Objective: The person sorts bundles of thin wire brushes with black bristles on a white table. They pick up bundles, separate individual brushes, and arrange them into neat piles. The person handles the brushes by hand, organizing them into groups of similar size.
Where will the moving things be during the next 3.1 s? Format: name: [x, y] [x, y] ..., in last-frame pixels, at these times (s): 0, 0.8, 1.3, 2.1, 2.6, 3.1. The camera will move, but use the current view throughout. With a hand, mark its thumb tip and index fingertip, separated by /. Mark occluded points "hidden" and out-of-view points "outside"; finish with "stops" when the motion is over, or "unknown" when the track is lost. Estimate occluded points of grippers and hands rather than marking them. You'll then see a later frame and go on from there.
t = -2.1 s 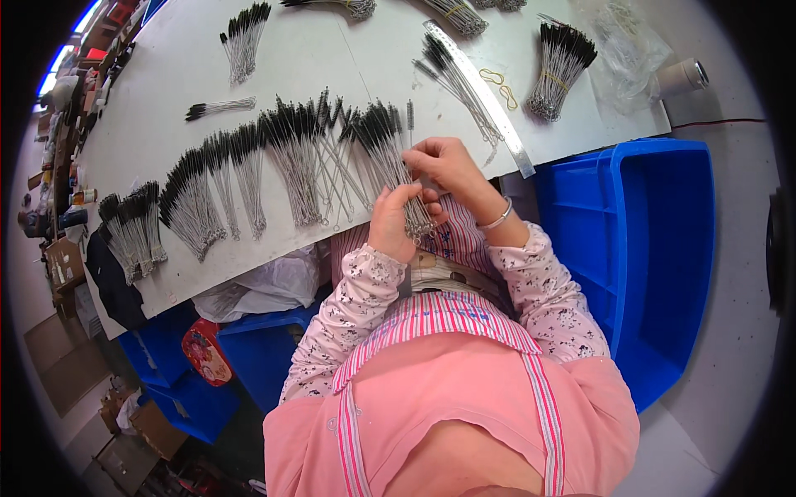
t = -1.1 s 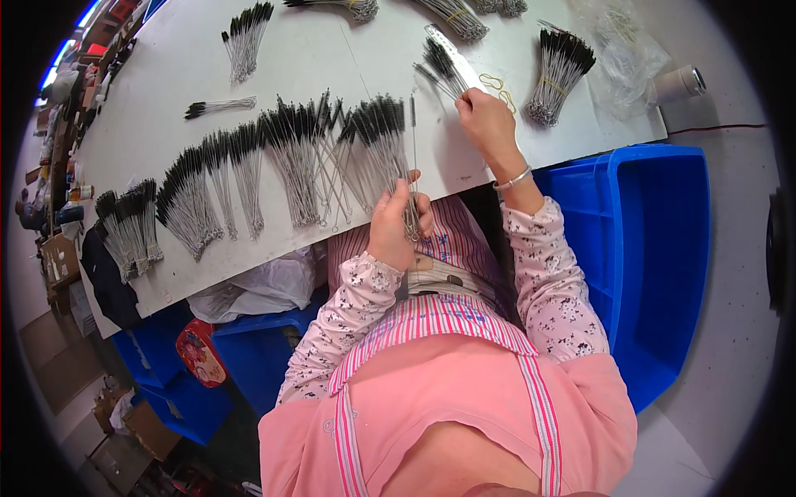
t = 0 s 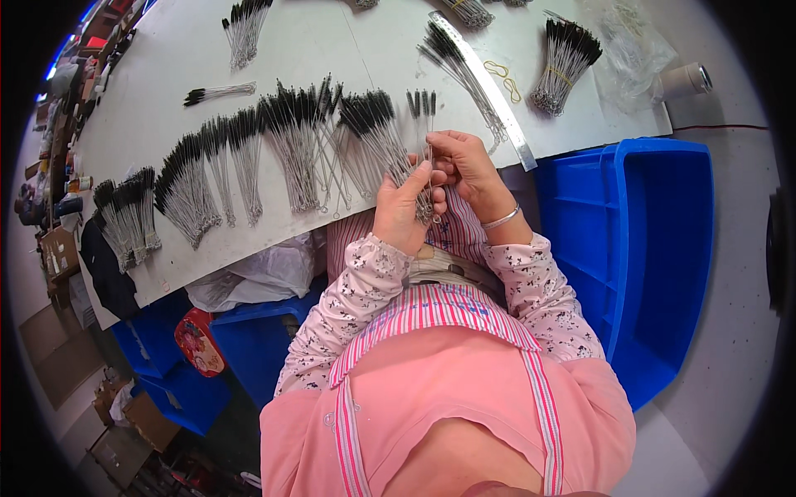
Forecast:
right hand: [433, 133]/[432, 142] [422, 130]/[428, 141] [449, 70]/[451, 84] [425, 132]/[425, 143] [416, 135]/[424, 145] [431, 125]/[435, 135]

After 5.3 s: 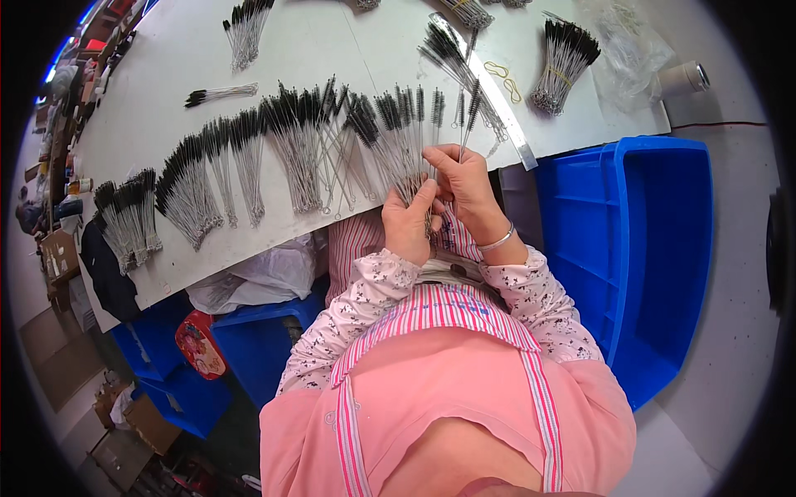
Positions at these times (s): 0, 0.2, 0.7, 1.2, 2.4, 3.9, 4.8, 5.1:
bunch of black-bristled wire brushes: [398, 149] [399, 148] [388, 148] [376, 154] [393, 142] [391, 155] [399, 161] [400, 159]
left hand: [429, 183]/[427, 180] [433, 183]/[428, 179] [424, 179]/[420, 174] [419, 179]/[409, 173] [430, 181]/[420, 167] [415, 179]/[417, 175] [424, 183]/[425, 174] [424, 180]/[427, 172]
right hand: [431, 147]/[432, 152] [427, 144]/[430, 152] [437, 145]/[437, 156] [439, 144]/[438, 153] [420, 133]/[421, 144] [462, 86]/[473, 90] [424, 147]/[428, 156] [430, 140]/[429, 152]

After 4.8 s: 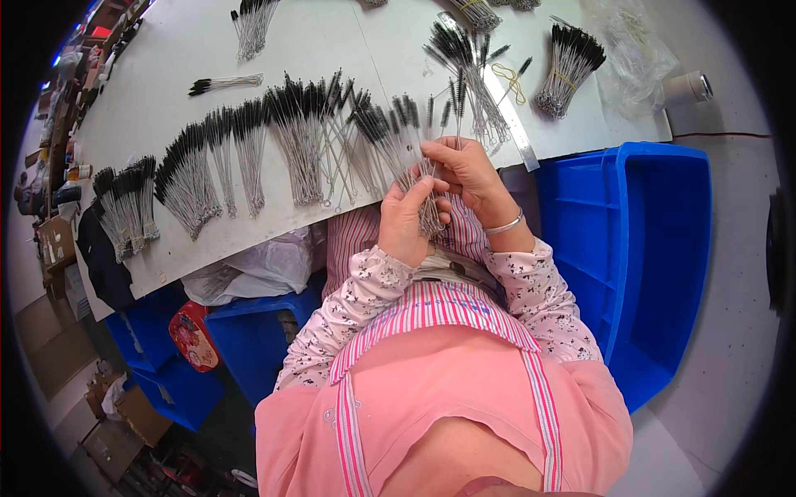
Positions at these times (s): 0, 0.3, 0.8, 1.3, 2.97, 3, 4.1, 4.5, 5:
bunch of black-bristled wire brushes: [402, 157] [403, 155] [409, 146] [416, 159] [378, 145] [378, 147] [395, 141] [364, 147] [357, 131]
small bunch of wire brushes: hidden hidden hidden hidden hidden hidden [415, 98] [417, 81] [401, 106]
left hand: [427, 179]/[428, 171] [426, 177]/[430, 169] [432, 179]/[433, 169] [428, 176]/[434, 173] [407, 159]/[412, 156] [408, 156]/[412, 153] [405, 167]/[423, 171] [378, 169]/[395, 168] [381, 150]/[386, 152]
right hand: [428, 144]/[431, 153] [434, 137]/[432, 149] [439, 141]/[441, 148] [437, 144]/[442, 153] [441, 105]/[450, 122] [438, 109]/[448, 125] [413, 135]/[413, 118] [401, 115]/[408, 117] [396, 139]/[401, 142]

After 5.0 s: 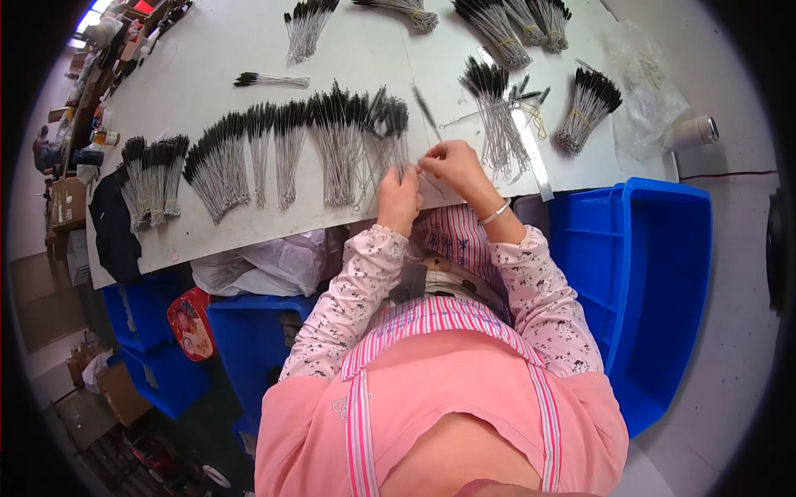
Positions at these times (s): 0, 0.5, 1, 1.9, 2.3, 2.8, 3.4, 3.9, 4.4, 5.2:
bunch of black-bristled wire brushes: [392, 145] [400, 150] [439, 189] [433, 174] [436, 164] [440, 161] [443, 176] [442, 184] [442, 188] [454, 183]
small bunch of wire brushes: [434, 128] [462, 150] [529, 131] [493, 165] [491, 158] [485, 154] [486, 159] [484, 167] [483, 171] [444, 98]
left hand: [412, 166]/[416, 169] [416, 172]/[419, 165] [455, 222]/[453, 202] [444, 215]/[450, 205] [446, 200]/[450, 195] [449, 186]/[453, 189] [445, 191]/[454, 201] [454, 207]/[461, 208] [456, 213]/[463, 212] [454, 235]/[455, 214]
right hand: [426, 158]/[430, 162] [432, 179]/[434, 183] [506, 127]/[484, 136] [456, 176]/[453, 182] [455, 165]/[454, 171] [455, 160]/[459, 169] [454, 171]/[457, 182] [455, 182]/[457, 191] [453, 187]/[455, 194] [439, 105]/[430, 97]

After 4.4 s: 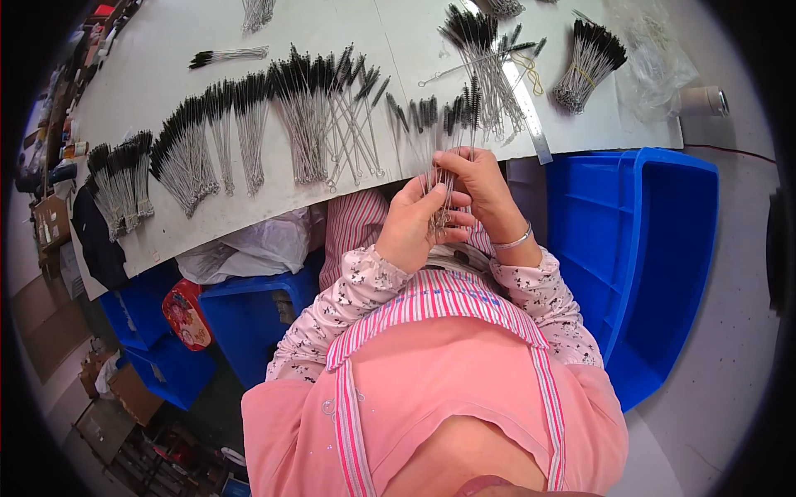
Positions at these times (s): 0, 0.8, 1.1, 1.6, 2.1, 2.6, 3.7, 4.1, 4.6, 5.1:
bunch of black-bristled wire brushes: [425, 155] [439, 148] [431, 143] [432, 131] [432, 145] [433, 152] [433, 134] [436, 131] [430, 153] [425, 150]
small bunch of wire brushes: [473, 133] [422, 53] [430, 21] [472, 129] [460, 129] [484, 137] [409, 143] [414, 129] [488, 140] [492, 142]
left hand: [443, 184]/[451, 180] [442, 208]/[442, 183] [438, 203]/[438, 176] [433, 190]/[438, 176] [434, 176]/[441, 174] [439, 180]/[455, 178] [432, 186]/[442, 194] [424, 178]/[444, 189] [437, 202]/[439, 197] [437, 210]/[436, 190]
right hand: [438, 153]/[441, 160] [415, 62]/[404, 53] [428, 38]/[412, 35] [428, 153]/[429, 154] [434, 150]/[428, 165] [454, 147]/[443, 163] [416, 161]/[431, 153] [415, 146]/[425, 151] [453, 152]/[453, 155] [448, 157]/[450, 163]

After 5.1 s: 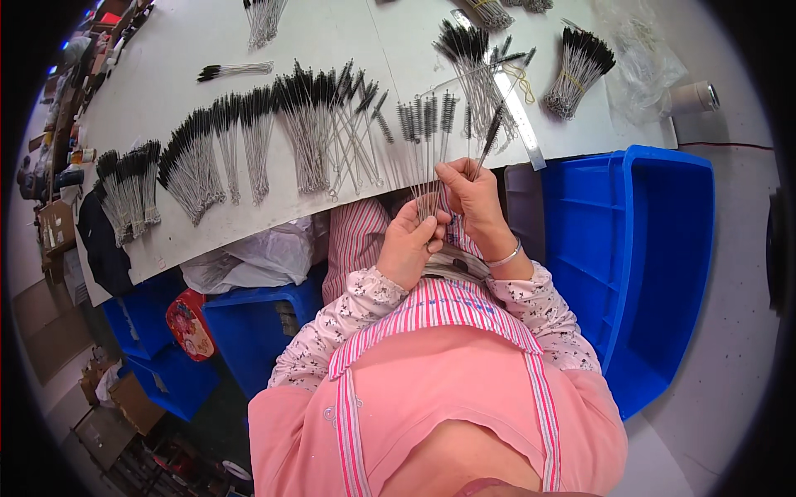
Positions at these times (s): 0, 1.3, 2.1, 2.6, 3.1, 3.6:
bunch of black-bristled wire brushes: [422, 159] [431, 176] [399, 76] [401, 44] [432, 74] [444, 82]
small bunch of wire brushes: [485, 149] [544, 159] [537, 90] [541, 78] [519, 67] hidden
left hand: [434, 217]/[434, 198] [437, 214]/[453, 205] [415, 125]/[422, 118] [417, 99]/[419, 93] [458, 116]/[453, 112] [502, 121]/[502, 120]
right hand: [443, 164]/[447, 171] [523, 148]/[501, 150] [521, 97]/[512, 109] [523, 85]/[515, 94] [505, 76]/[501, 80] [467, 95]/[498, 67]

